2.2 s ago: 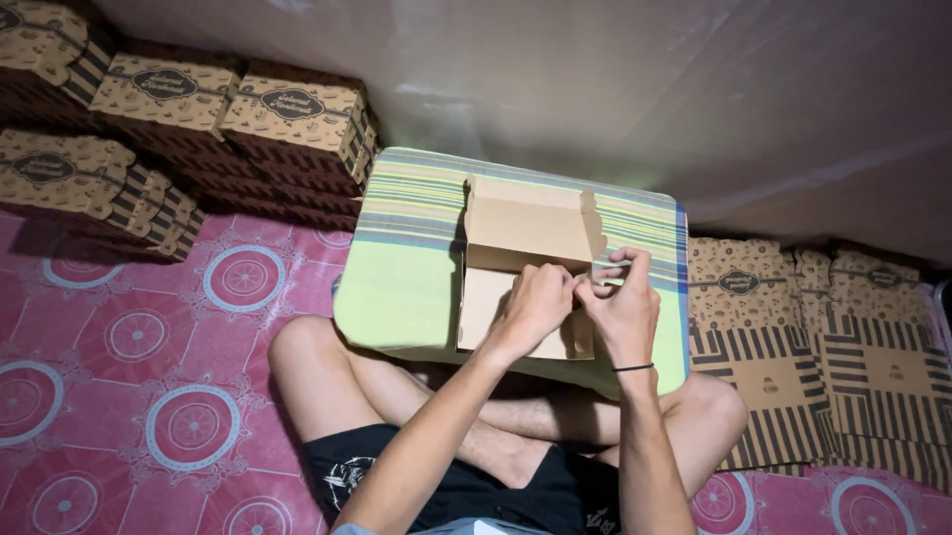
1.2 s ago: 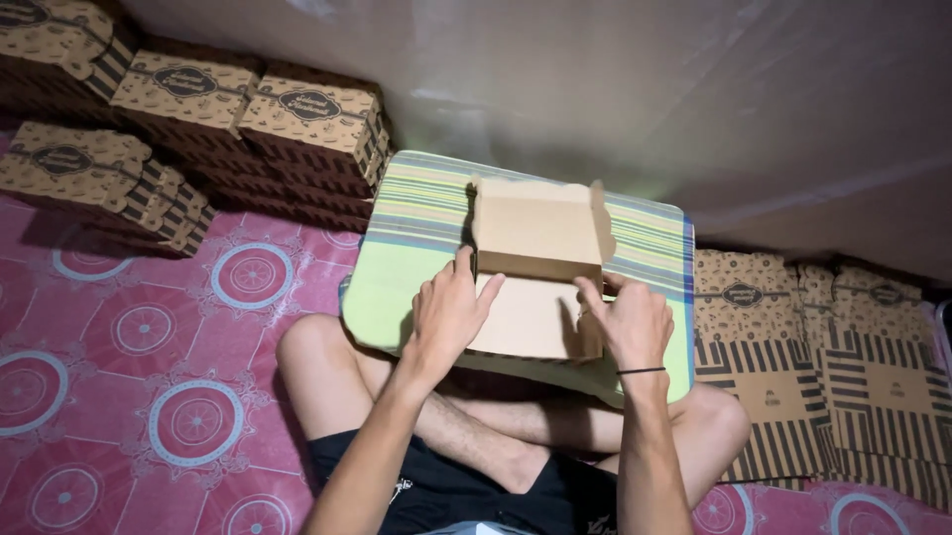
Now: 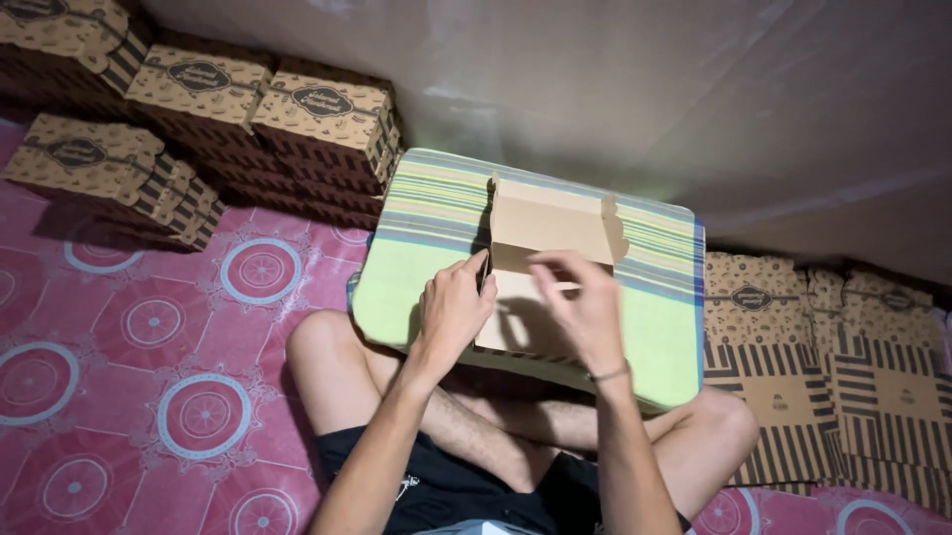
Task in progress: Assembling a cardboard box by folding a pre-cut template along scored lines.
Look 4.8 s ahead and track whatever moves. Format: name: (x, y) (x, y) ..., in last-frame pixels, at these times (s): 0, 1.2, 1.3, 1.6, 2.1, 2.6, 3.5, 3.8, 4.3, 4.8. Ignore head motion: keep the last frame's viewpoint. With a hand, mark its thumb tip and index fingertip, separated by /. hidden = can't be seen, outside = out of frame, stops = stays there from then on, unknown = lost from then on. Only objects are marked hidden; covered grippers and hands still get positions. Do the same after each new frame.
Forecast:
left hand: (488, 279)/(486, 254) (491, 270)/(490, 274) stops
right hand: (536, 270)/(534, 259) (503, 273)/(504, 263) (513, 262)/(502, 268) (512, 267)/(505, 271) (503, 275)/(499, 272) (502, 277)/(505, 273) (500, 277)/(504, 270) (498, 279)/(500, 270) (496, 287)/(504, 271) (503, 286)/(503, 269)

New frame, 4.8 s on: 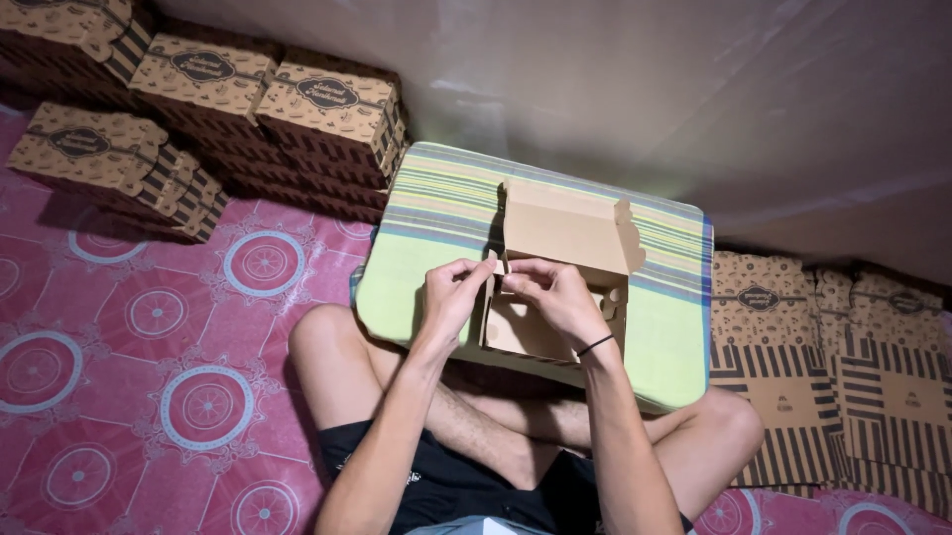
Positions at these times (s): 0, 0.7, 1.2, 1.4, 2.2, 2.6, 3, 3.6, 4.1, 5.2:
left hand: (494, 268)/(495, 274) (500, 272)/(475, 264) (499, 275)/(491, 279) (502, 277)/(491, 283) (498, 278)/(495, 265) (497, 276)/(491, 235) (495, 275)/(495, 233) (517, 255)/(479, 218) (520, 240)/(494, 200) (495, 207)/(514, 168)
right hand: (506, 285)/(506, 269) (510, 279)/(507, 277) (515, 278)/(511, 280) (518, 282)/(512, 284) (519, 295)/(517, 291) (607, 291)/(635, 295) (607, 302)/(618, 314) (632, 257)/(646, 250) (618, 254)/(649, 230) (659, 238)/(672, 202)

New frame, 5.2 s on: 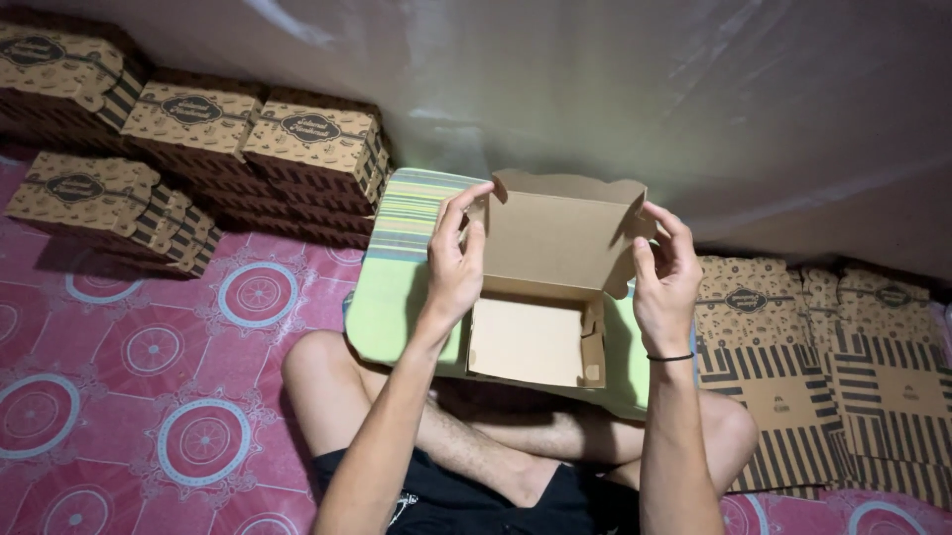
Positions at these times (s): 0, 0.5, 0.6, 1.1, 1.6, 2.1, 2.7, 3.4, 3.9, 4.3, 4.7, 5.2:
brown cardboard box with patterned lid: (547, 282) (550, 288) (550, 291) (553, 296) (552, 296) (545, 291) (533, 289) (520, 293) stops
left hand: (478, 220)/(494, 182) (511, 224)/(498, 190) (503, 219)/(501, 205) (486, 224)/(505, 219) (481, 232)/(495, 209) (476, 229)/(488, 216) (583, 284)/(575, 275) (612, 262)/(593, 290) (602, 261)/(599, 268) (599, 266)/(599, 269) (592, 262)/(599, 270) (601, 268)/(605, 274)
right hand: (639, 242)/(647, 207) (643, 252)/(655, 210) (639, 253)/(644, 222) (651, 253)/(667, 228) (652, 259)/(669, 235) (649, 255)/(661, 231) (628, 250)/(645, 236) (606, 268)/(618, 245) (614, 271)/(619, 255) (610, 273)/(614, 263) (619, 266)/(617, 258) (619, 274)/(620, 267)

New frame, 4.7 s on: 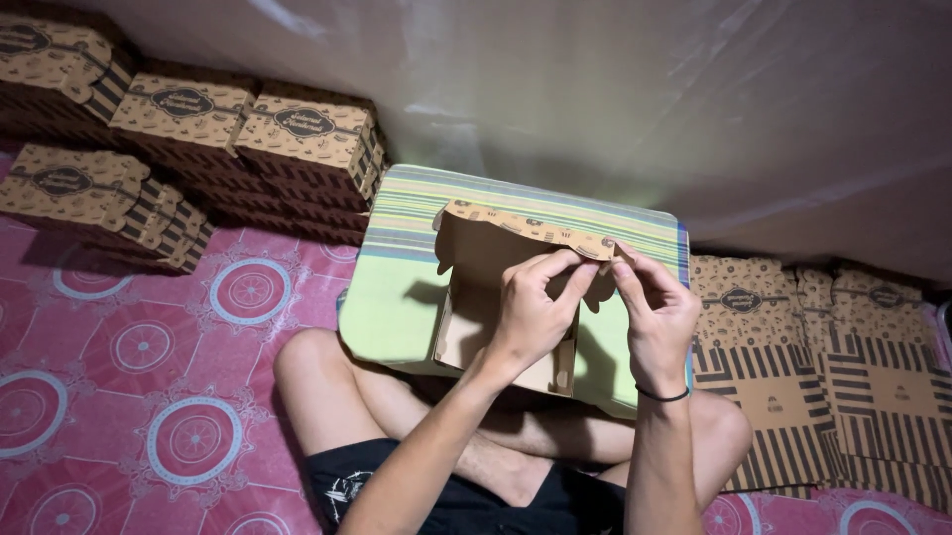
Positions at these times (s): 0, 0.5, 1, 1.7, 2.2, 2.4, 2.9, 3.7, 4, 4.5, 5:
brown cardboard box with patterned lid: (515, 294) (515, 294) (511, 299) (508, 297) (522, 300) (527, 295) (542, 295) stops
left hand: (591, 264)/(597, 272) (600, 270)/(603, 276) (600, 267)/(603, 274) (600, 263)/(593, 258) (583, 287)/(593, 260) (536, 277)/(568, 260) (479, 234)/(489, 212) (482, 244)/(489, 216) (486, 246)/(485, 226) (490, 254)/(497, 236) (488, 236)/(498, 235)
right hand: (617, 267)/(615, 259) (616, 275)/(618, 268) (621, 274)/(632, 259) (608, 281)/(618, 269) (626, 264)/(637, 255) (638, 258)/(643, 246) (644, 264)/(655, 248) (649, 267)/(658, 248) (619, 266)/(681, 238) (493, 263)/(524, 243) (523, 252)/(513, 245)

